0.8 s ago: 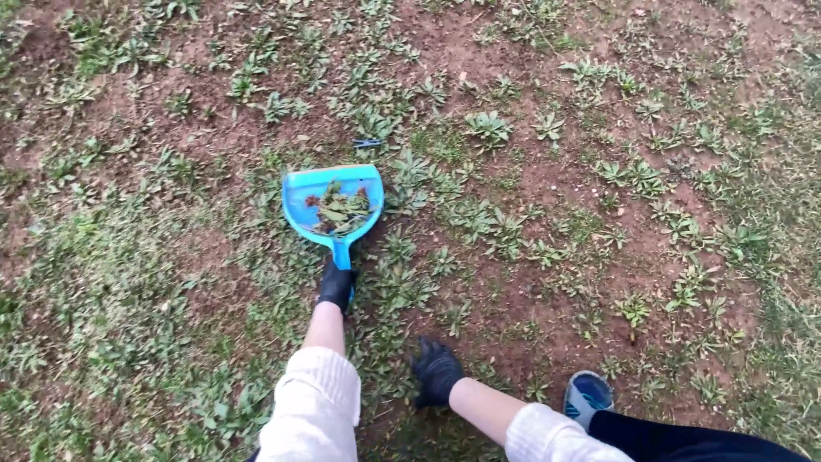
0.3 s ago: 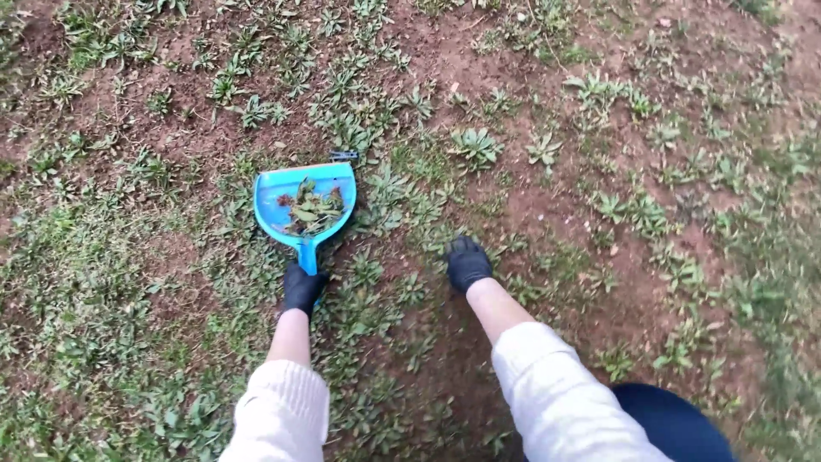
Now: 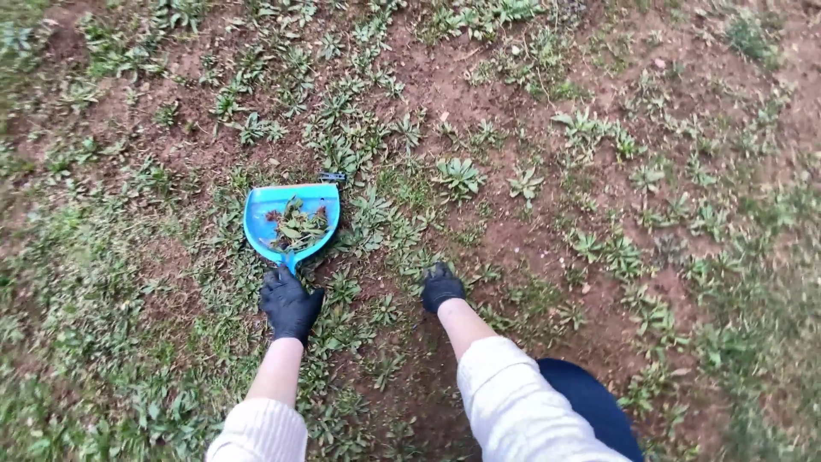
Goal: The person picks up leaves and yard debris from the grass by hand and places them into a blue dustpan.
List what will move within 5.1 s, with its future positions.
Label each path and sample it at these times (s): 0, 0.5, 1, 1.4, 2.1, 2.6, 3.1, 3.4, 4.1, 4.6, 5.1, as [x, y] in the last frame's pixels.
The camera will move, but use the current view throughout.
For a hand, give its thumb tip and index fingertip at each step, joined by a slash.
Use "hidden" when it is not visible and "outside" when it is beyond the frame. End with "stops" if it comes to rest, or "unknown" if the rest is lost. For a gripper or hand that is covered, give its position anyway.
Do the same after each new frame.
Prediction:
left hand: [324, 292]/[281, 268] [381, 286]/[356, 262] [364, 284]/[360, 279] [374, 281]/[365, 274] [390, 283]/[364, 274] [391, 282]/[362, 273] [391, 280]/[362, 272] [391, 281]/[362, 274] [388, 280]/[362, 275] [395, 248]/[384, 232] [408, 260]/[384, 232]
right hand: [426, 293]/[425, 273] [429, 295]/[433, 271] [464, 249]/[465, 249] [447, 204]/[447, 198] [466, 200]/[461, 181] [462, 194]/[450, 173] [458, 177]/[466, 167] [462, 178]/[467, 177] [459, 183]/[468, 182] [456, 187]/[469, 179] [472, 190]/[471, 184]

